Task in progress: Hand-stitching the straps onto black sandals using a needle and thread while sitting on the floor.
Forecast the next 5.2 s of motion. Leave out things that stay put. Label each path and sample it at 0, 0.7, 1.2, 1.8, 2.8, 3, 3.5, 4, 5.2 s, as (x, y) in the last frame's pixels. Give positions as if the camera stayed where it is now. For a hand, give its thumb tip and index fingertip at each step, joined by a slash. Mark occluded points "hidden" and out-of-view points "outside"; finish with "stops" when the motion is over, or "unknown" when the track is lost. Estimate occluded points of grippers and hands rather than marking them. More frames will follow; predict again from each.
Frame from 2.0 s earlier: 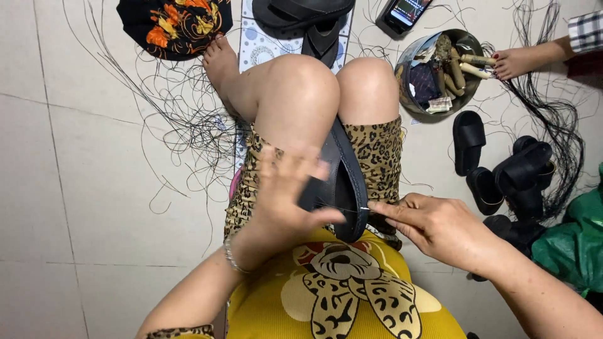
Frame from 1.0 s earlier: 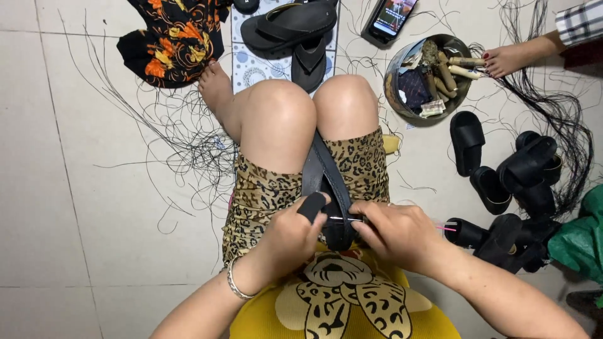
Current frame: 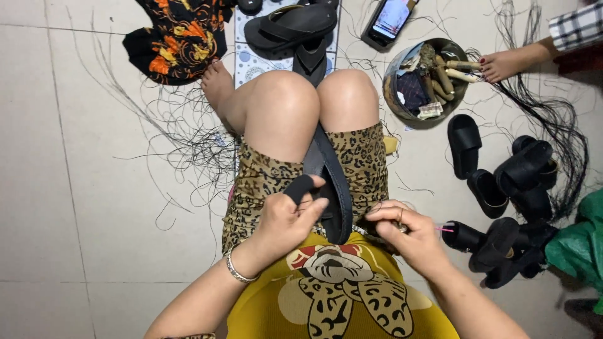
wooden-handled stitching awl: (379, 220) (382, 223) (373, 239) hidden (381, 189) (395, 167) (362, 212) (352, 212) (348, 212)
black stitching thread: (369, 213) (366, 216) (382, 232) (301, 231) (356, 182) (324, 189) (306, 207) hidden hidden
left hand: (320, 200)/(322, 184) (320, 206)/(324, 189) (321, 214)/(327, 205) (283, 237)/(272, 246) (314, 185)/(308, 162) (282, 205)/(291, 200) (277, 173)/(258, 151) (350, 232)/(331, 174) (336, 223)/(345, 209)
right hand: (384, 224)/(375, 220) (389, 201)/(384, 212) (377, 240)/(375, 246) (585, 160)/(583, 161) (387, 173)/(378, 192) (381, 190)/(378, 149) (378, 214)/(359, 204) (368, 213)/(362, 207) (369, 221)/(360, 205)

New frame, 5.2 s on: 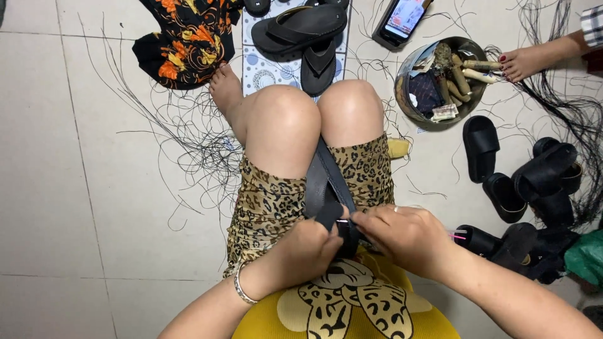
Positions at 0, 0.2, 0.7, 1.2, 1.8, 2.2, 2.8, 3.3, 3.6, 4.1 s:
black thong sandal: (330, 190) (330, 194) (327, 195) (327, 200) (327, 200) (327, 200) (327, 188) (322, 201) (318, 220) (318, 224)
wooden-handled stitching awl: (347, 221) (392, 222) (364, 244) (368, 233) (372, 221) (383, 197) hidden hidden hidden hidden
black stitching thread: hidden (363, 221) (356, 237) (308, 230) (252, 203) (304, 180) (234, 184) (263, 166) (260, 171) (262, 183)
left hand: (334, 234)/(343, 219) (330, 223)/(337, 203) (315, 214)/(320, 211) (283, 236)/(281, 241) (165, 168)/(184, 189) (260, 170)/(267, 175) (160, 202)/(159, 206) (207, 196)/(192, 189) (217, 202)/(201, 192) (227, 210)/(213, 197)
right hand: (368, 231)/(359, 215) (417, 236)/(395, 214) (380, 251)/(383, 261) (568, 141)/(568, 145) (373, 235)/(366, 243) (379, 172)/(375, 199) (336, 195)/(334, 159) (350, 216)/(344, 190) (349, 232)/(344, 209) (351, 231)/(346, 206)

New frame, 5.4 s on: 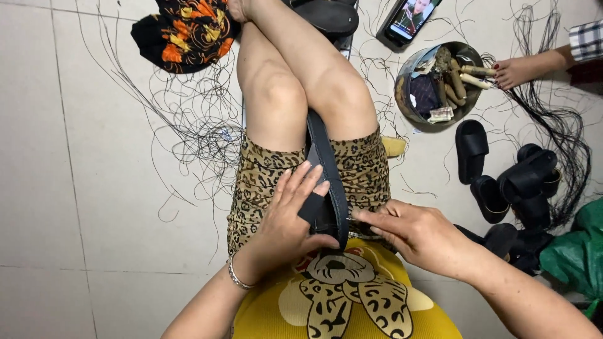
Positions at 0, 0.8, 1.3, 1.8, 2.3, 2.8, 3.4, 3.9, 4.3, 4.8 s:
black thong sandal: (326, 181) (322, 173) (335, 185) (337, 176) (336, 169) (334, 175) (335, 182) (334, 186) (334, 186) (332, 177)
wooden-handled stitching awl: (360, 222) (355, 224) (353, 223) (354, 219) (373, 219) (372, 210) (372, 249) (368, 238) (365, 230) (371, 215)
black stitching thread: hidden hidden hidden (343, 217) (379, 211) (363, 203) (357, 235) (304, 231) (281, 194) (280, 204)
left hand: (340, 250)/(330, 182) (347, 241)/(330, 184) (336, 231)/(328, 230) (333, 226)/(342, 219) (348, 226)/(337, 217) (339, 209)/(341, 187) (324, 207)/(329, 198) (282, 237)/(269, 243) (236, 188)/(259, 187) (328, 187)/(320, 190)
right hand: (376, 229)/(357, 214) (379, 239)/(359, 216) (363, 227)/(363, 216) (366, 227)/(365, 210) (382, 218)/(377, 224) (377, 198)/(370, 206) (376, 242)/(366, 249) (555, 159)/(555, 155) (370, 232)/(371, 236) (381, 196)/(386, 226)

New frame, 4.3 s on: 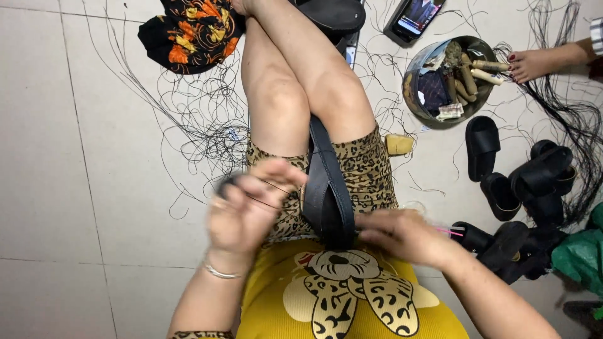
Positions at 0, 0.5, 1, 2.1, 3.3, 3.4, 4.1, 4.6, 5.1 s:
black thong sandal: (328, 186) (327, 175) (327, 181) (326, 179) (320, 180) (320, 181) (316, 183) (312, 189) (312, 189)
wooden-handled stitching awl: (362, 226) (366, 214) (366, 218) (353, 218) (424, 232) (430, 233) (352, 236) (359, 232) (366, 227)
black stitching thread: (273, 196) (277, 201) (278, 204) (281, 160) (285, 153) (282, 154) (331, 229) (310, 242) (263, 204)
left hand: (228, 190)/(251, 189) (318, 191)/(312, 192) (187, 179)/(177, 174) (342, 232)/(325, 221) (314, 210)/(321, 206) (310, 207)/(311, 205) (306, 226)/(311, 210) (279, 250)/(270, 257) (166, 159)/(192, 171)
right hand: (367, 229)/(368, 231) (376, 196)/(380, 224) (386, 226)/(363, 209) (360, 220)/(366, 217) (430, 253)/(439, 271) (440, 243)/(441, 253) (364, 243)/(344, 233) outside (380, 219)/(374, 240)

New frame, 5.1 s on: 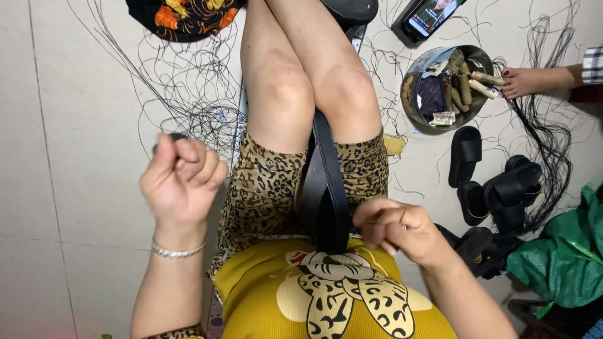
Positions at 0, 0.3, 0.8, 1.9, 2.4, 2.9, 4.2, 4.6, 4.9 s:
black thong sandal: (323, 186) (323, 186) (323, 186) (334, 168) (330, 176) (331, 174) (334, 170) (331, 164) (331, 176)
wooden-handled stitching awl: (367, 226) (402, 195) (373, 212) (352, 207) (355, 211) (355, 212) (366, 215) (348, 208) (350, 213)
black stitching thread: (264, 196) (323, 179) (253, 205) hidden hidden hidden hidden hidden hidden
left hand: (157, 136)/(189, 153) (266, 152)/(286, 170) (161, 171)/(152, 179) (357, 230)/(335, 164) (342, 240)/(335, 240) (338, 235)/(344, 234) (352, 235)/(338, 179) (352, 237)/(339, 187) (334, 243)/(331, 241)
right hand: (383, 219)/(374, 239) (403, 175)/(394, 210) (393, 219)/(369, 199) (370, 208)/(363, 202) (367, 220)/(371, 205) (364, 215)/(364, 206) (389, 226)/(362, 209) (364, 212)/(361, 209) (361, 218)/(363, 206)

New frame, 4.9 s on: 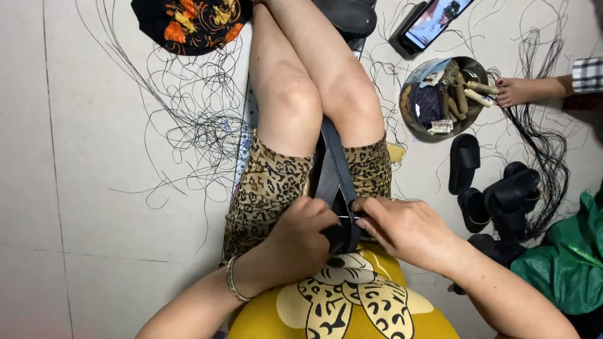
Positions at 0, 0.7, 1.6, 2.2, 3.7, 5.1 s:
black thong sandal: (333, 181) (331, 179) (331, 191) (331, 191) (331, 159) (331, 165)
wooden-handled stitching awl: (351, 218) (421, 219) (390, 221) (370, 222) hidden (348, 212)
black stitching thread: hidden (375, 220) (404, 176) (283, 195) (215, 190) hidden
left hand: (335, 246)/(332, 245) (344, 231)/(349, 189) (304, 215)/(305, 222) (180, 158)/(214, 159) (131, 194)/(127, 201) (340, 224)/(329, 165)
right hand: (362, 222)/(364, 210) (418, 228)/(403, 196) (460, 158)/(462, 158) (363, 230)/(363, 235) (341, 184)/(351, 154) (364, 217)/(353, 208)

